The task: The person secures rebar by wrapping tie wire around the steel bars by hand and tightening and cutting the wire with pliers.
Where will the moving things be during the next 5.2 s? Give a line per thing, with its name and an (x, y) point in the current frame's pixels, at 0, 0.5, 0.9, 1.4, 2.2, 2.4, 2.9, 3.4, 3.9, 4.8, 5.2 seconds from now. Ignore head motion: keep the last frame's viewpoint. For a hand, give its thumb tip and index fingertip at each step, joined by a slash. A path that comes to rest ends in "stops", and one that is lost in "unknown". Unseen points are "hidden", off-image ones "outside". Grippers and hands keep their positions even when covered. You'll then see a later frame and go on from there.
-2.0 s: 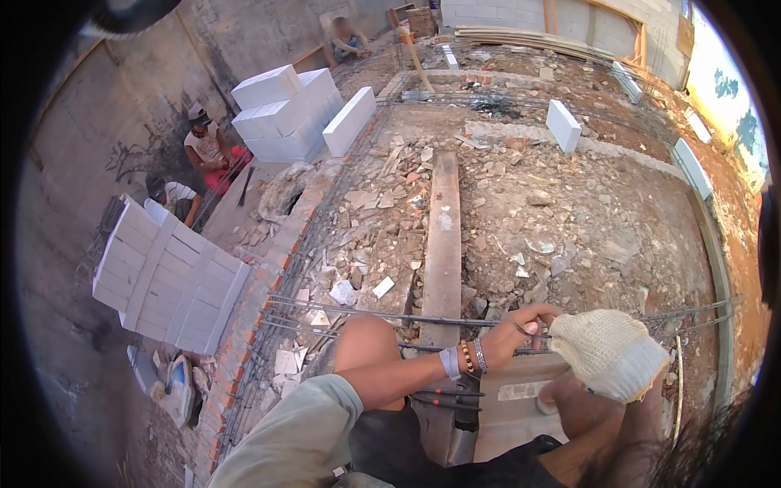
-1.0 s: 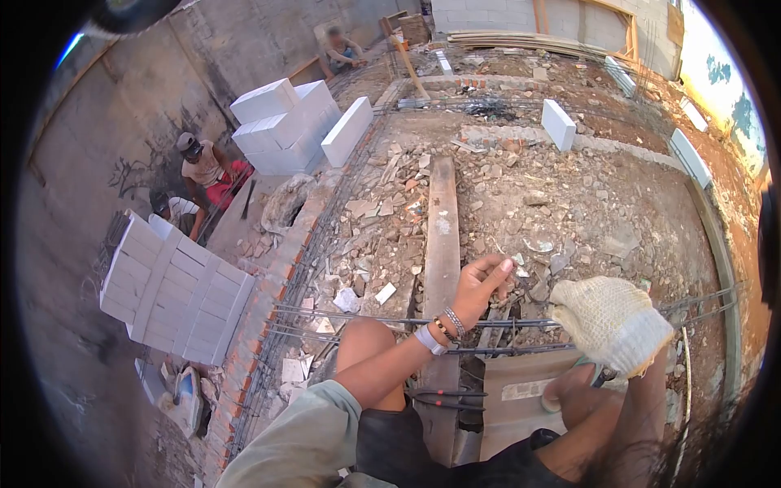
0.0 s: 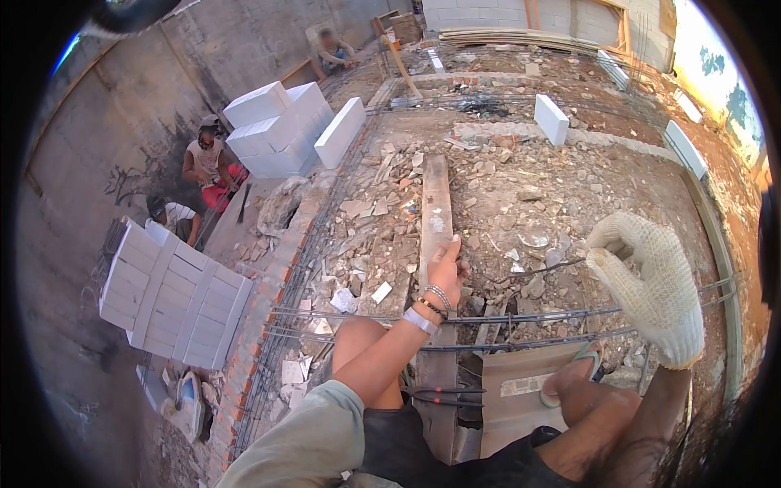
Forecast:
thin dark tie wire: (545, 270) (533, 255) (519, 270) (510, 274) (488, 292) (542, 287) (583, 349) (442, 444) (411, 356) (413, 376) (412, 383)
left hand: (457, 237)/(459, 242) (471, 243)/(473, 248) (484, 250)/(487, 256) (487, 254)/(477, 249) (524, 287)/(524, 298) (537, 312)/(529, 303) (566, 403)/(555, 366) (469, 360)/(481, 376) (406, 346)/(400, 371) (411, 370)/(415, 388) (412, 379)/(420, 393)
right hand: (597, 260)/(596, 251) (565, 250)/(567, 227) (551, 254)/(546, 239) (567, 223)/(568, 199) (508, 263)/(502, 242) (573, 236)/(568, 204) (644, 272)/(640, 230) (475, 363)/(480, 323) (420, 362)/(416, 347) (420, 396)/(416, 378) (420, 398)/(413, 384)

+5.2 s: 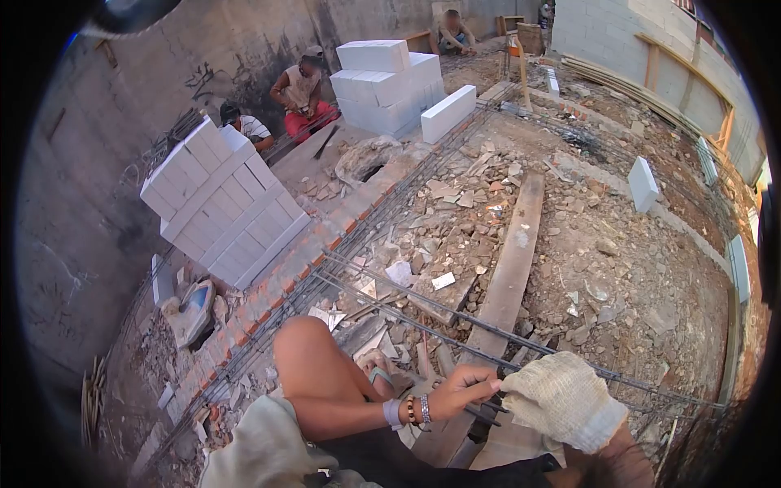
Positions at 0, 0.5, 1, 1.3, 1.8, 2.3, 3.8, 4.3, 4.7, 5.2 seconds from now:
thin dark tie wire: (500, 387) (505, 378) (509, 377) (517, 369) (519, 349) (515, 353) (512, 351) (498, 326) (500, 328) (506, 335)
left hand: (496, 383)/(492, 397) (491, 378)/(475, 399) (496, 379)/(471, 402) (504, 370)/(484, 393) (506, 349)/(494, 374) (497, 356)/(484, 380) (501, 359)/(496, 370) (481, 321)/(486, 332) (481, 330)/(487, 337) (493, 345)/(492, 340)
right hand: (512, 404)/(511, 389) (529, 387)/(525, 376) (528, 379)/(531, 365) (536, 366)/(540, 353) (532, 386)/(542, 335) (529, 395)/(537, 341) (523, 399)/(528, 333) (517, 398)/(526, 322) (510, 403)/(526, 320) (512, 388)/(529, 316)

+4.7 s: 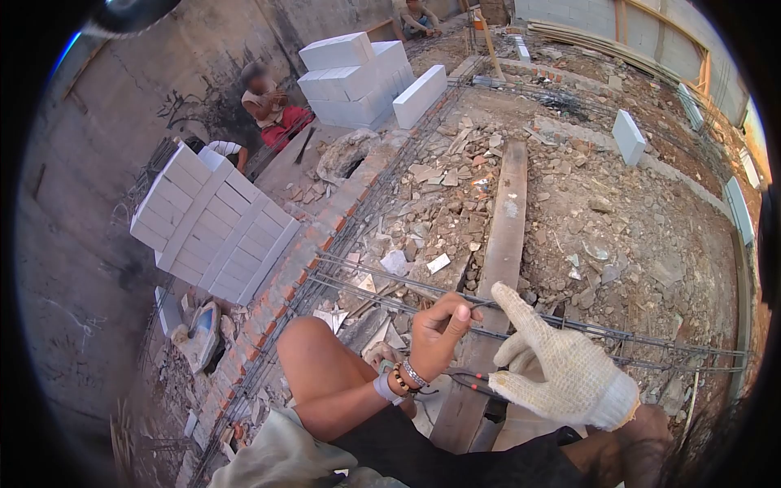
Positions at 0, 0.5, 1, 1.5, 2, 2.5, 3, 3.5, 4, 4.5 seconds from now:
left hand: (466, 309)/(476, 316) (482, 323)/(481, 318) (470, 306)/(473, 306) (481, 316)/(481, 312) (475, 311)/(473, 311) (480, 329)/(475, 325) (487, 320)/(484, 315) (477, 308)/(479, 309) (480, 314)/(475, 317) (488, 316)/(481, 316)
right hand: (500, 385)/(507, 294) (502, 369)/(513, 288) (498, 381)/(509, 291) (496, 393)/(495, 307) (503, 377)/(514, 287) (505, 380)/(506, 297) (510, 373)/(504, 304) (503, 381)/(505, 301) (506, 374)/(514, 289) (503, 380)/(503, 302)

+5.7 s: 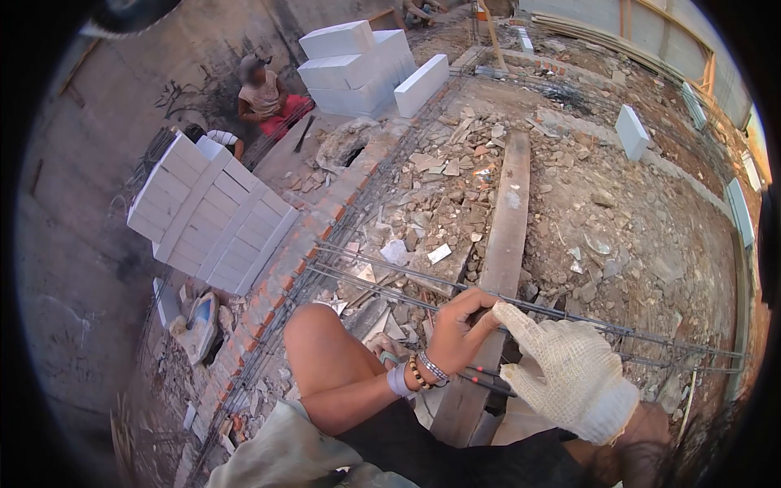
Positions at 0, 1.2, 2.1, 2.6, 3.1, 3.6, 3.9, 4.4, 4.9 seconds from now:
thin dark tie wire: (491, 310) (492, 309) (479, 321) (496, 312) (492, 317) (491, 316) (496, 314) (491, 304) (477, 324)
left hand: (501, 311)/(499, 305) (499, 313)/(501, 302) (496, 322)/(497, 310) (497, 320)/(501, 298) (504, 325)/(505, 304) (499, 323)/(503, 315) (499, 320)/(507, 316) (484, 311)/(496, 313) (490, 322)/(495, 324)
right hand: (516, 375)/(511, 305) (506, 380)/(511, 299) (500, 395)/(500, 307) (508, 374)/(517, 288) (510, 373)/(514, 288) (511, 376)/(510, 295) (514, 374)/(516, 301) (509, 380)/(513, 301) (502, 396)/(499, 317)

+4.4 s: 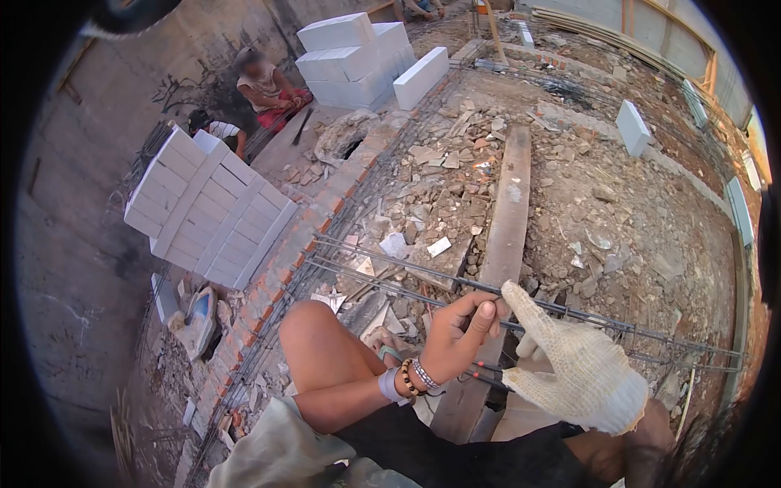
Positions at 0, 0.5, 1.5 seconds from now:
thin dark tie wire: (495, 299) (481, 319) (498, 304)
right hand: (515, 377)/(519, 297) (508, 395)/(506, 313) (512, 377)/(521, 282)

